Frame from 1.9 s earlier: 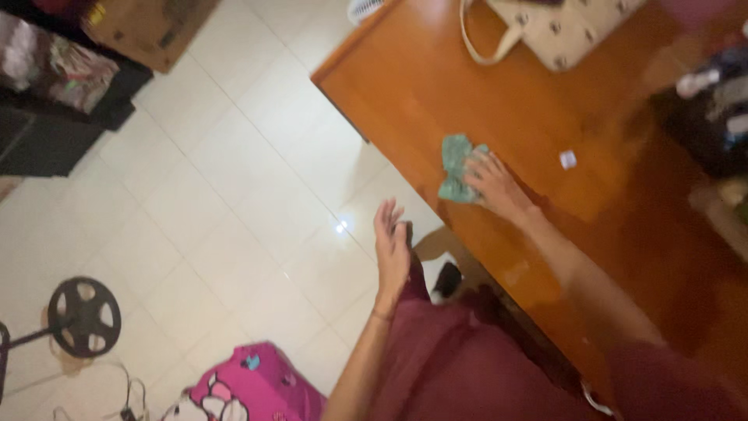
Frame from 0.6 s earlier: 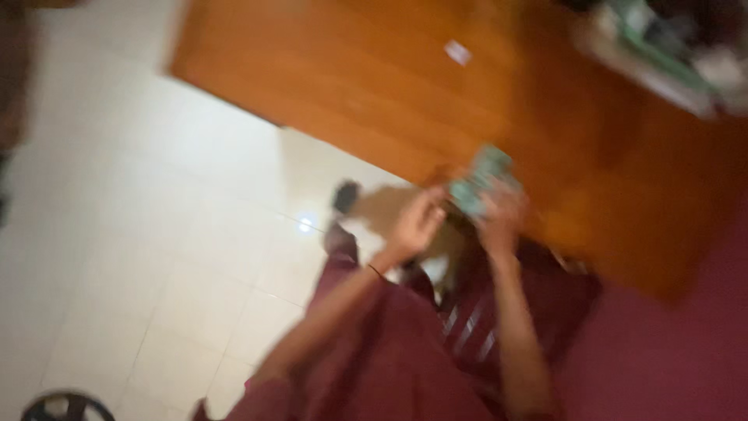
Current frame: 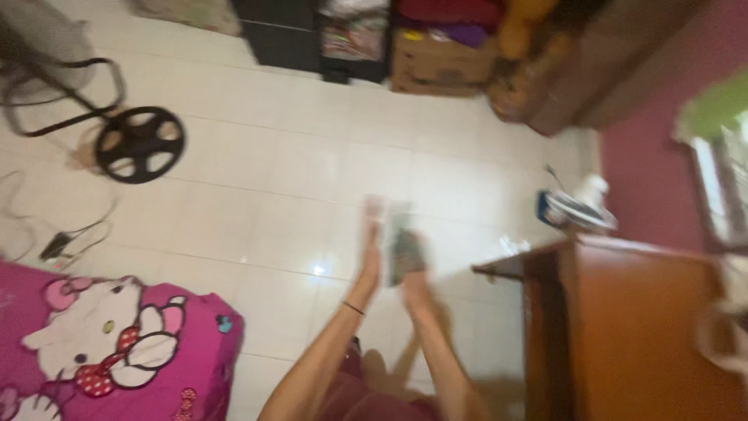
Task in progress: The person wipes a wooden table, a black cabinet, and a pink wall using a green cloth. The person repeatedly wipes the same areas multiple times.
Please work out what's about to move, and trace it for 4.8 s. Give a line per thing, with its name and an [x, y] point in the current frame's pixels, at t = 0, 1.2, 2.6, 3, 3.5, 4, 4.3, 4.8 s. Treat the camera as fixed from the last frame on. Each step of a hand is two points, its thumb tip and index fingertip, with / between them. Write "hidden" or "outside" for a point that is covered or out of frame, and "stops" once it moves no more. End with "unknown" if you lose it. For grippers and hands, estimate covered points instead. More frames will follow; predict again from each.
green cloth: [404, 246] outside outside outside outside outside outside outside
left hand: [347, 212]/[357, 198] outside outside outside outside outside outside outside
right hand: [426, 240]/[433, 219] outside outside outside outside outside outside outside

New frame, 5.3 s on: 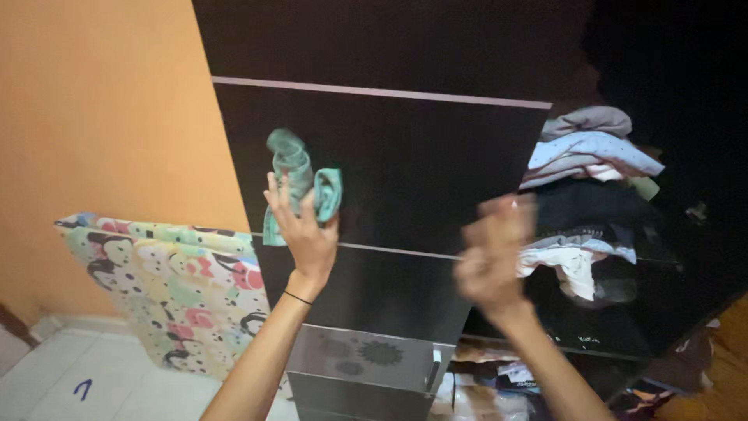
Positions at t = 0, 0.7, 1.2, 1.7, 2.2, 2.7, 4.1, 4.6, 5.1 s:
green cloth: [299, 189] [351, 200] [337, 172] [473, 142] [482, 132] [503, 122] [509, 118] [430, 186] [365, 237]
left hand: [340, 209]/[331, 195] [346, 214]/[348, 206] [333, 185]/[330, 160] [334, 249]/[339, 229] [325, 210]/[286, 158] [317, 201]/[285, 155] [434, 300]/[437, 262] [445, 323]/[459, 288] [414, 331]/[435, 306]
right hand: [472, 246]/[485, 211] [403, 251]/[384, 245] [381, 226]/[368, 211] [453, 168]/[489, 137] [462, 174]/[460, 157] [473, 165]/[495, 145] [486, 169]/[496, 159] [448, 216]/[443, 207] [384, 230]/[373, 219]

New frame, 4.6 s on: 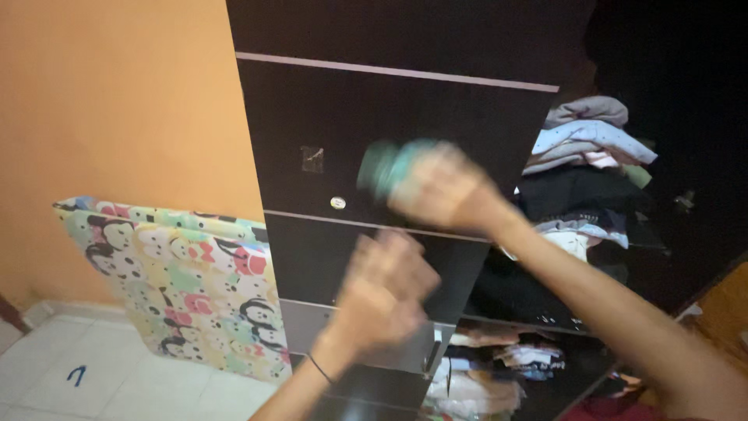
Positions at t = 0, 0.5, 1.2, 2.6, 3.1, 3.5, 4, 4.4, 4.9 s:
green cloth: [400, 171] [334, 227] [325, 140] [315, 141] [281, 168] [331, 163] [418, 141] [423, 136] [496, 374]
left hand: [420, 311]/[433, 274] [388, 321]/[410, 293] [330, 183]/[314, 128] [347, 156]/[318, 113] [311, 191]/[297, 159] [352, 176]/[357, 147] [326, 206]/[324, 152] [347, 251]/[356, 225] [433, 305]/[447, 279]
right hand: [419, 202]/[414, 192] [354, 219]/[341, 208] [388, 148]/[404, 98] [459, 180]/[469, 142] [446, 165]/[478, 122] [437, 202]/[448, 176] [402, 162]/[397, 142] [404, 172]/[406, 156] [506, 371]/[505, 362]

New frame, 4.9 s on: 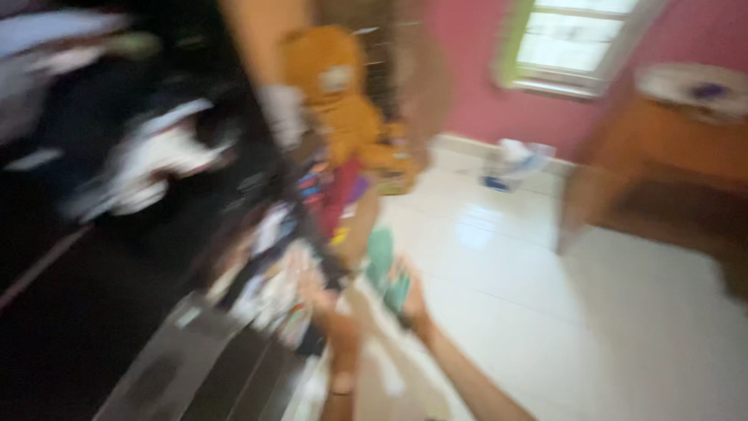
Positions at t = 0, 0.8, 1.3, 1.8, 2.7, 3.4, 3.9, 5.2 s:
green cloth: [386, 271] [691, 317] [734, 208] [691, 187] outside outside outside [707, 133]
left hand: [311, 280]/[299, 252] [709, 273]/[717, 239] outside outside outside outside outside [729, 153]/[717, 130]
right hand: [389, 262]/[383, 258] [647, 316]/[646, 303] [740, 208]/[744, 200] [693, 200]/[689, 191] outside outside outside outside

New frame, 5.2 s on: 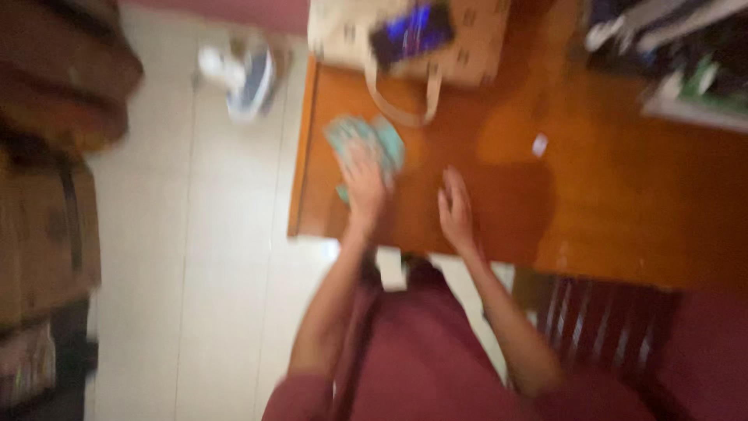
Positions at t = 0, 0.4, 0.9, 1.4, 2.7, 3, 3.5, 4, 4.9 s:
green cloth: [365, 150] [332, 168] [470, 167] outside [354, 206] [361, 162] [360, 156] [515, 188] [579, 178]
left hand: [392, 178]/[373, 148] [358, 178]/[334, 158] [502, 181]/[483, 158] [637, 257]/[625, 238] [381, 222]/[351, 195] [392, 184]/[368, 150] [386, 177]/[364, 150] [528, 213]/[509, 196] [500, 274]/[498, 265]
right hand: [442, 198]/[448, 178] [466, 212]/[470, 199] [601, 266]/[627, 254] outside [431, 85]/[441, 50] [462, 164]/[475, 142] [475, 185]/[484, 163] [544, 226]/[557, 193] [552, 199]/[558, 189]

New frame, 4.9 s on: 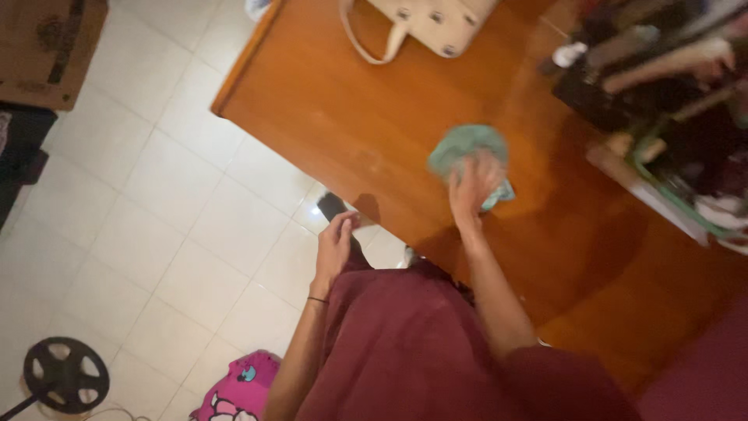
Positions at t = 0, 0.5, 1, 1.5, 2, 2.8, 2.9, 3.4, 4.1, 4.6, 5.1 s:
green cloth: [471, 160] [269, 66] [409, 137] [494, 226] [536, 270] [550, 185] [500, 162] [310, 119] [272, 45] outside hidden
left hand: [347, 221]/[354, 214] [201, 140]/[212, 138] [230, 85]/[237, 83] [323, 159]/[327, 154] [469, 271]/[471, 265] [414, 259]/[416, 253] [390, 249]/[394, 243] [251, 181]/[261, 176] [110, 52]/[128, 48] outside outside
right hand: [440, 175]/[448, 165] [250, 87]/[254, 74] [383, 113]/[395, 111] [497, 213]/[509, 215] [517, 278]/[527, 270] [528, 190]/[538, 181] [493, 171]/[500, 162] [297, 142]/[299, 122] [273, 31]/[275, 23] outside unknown

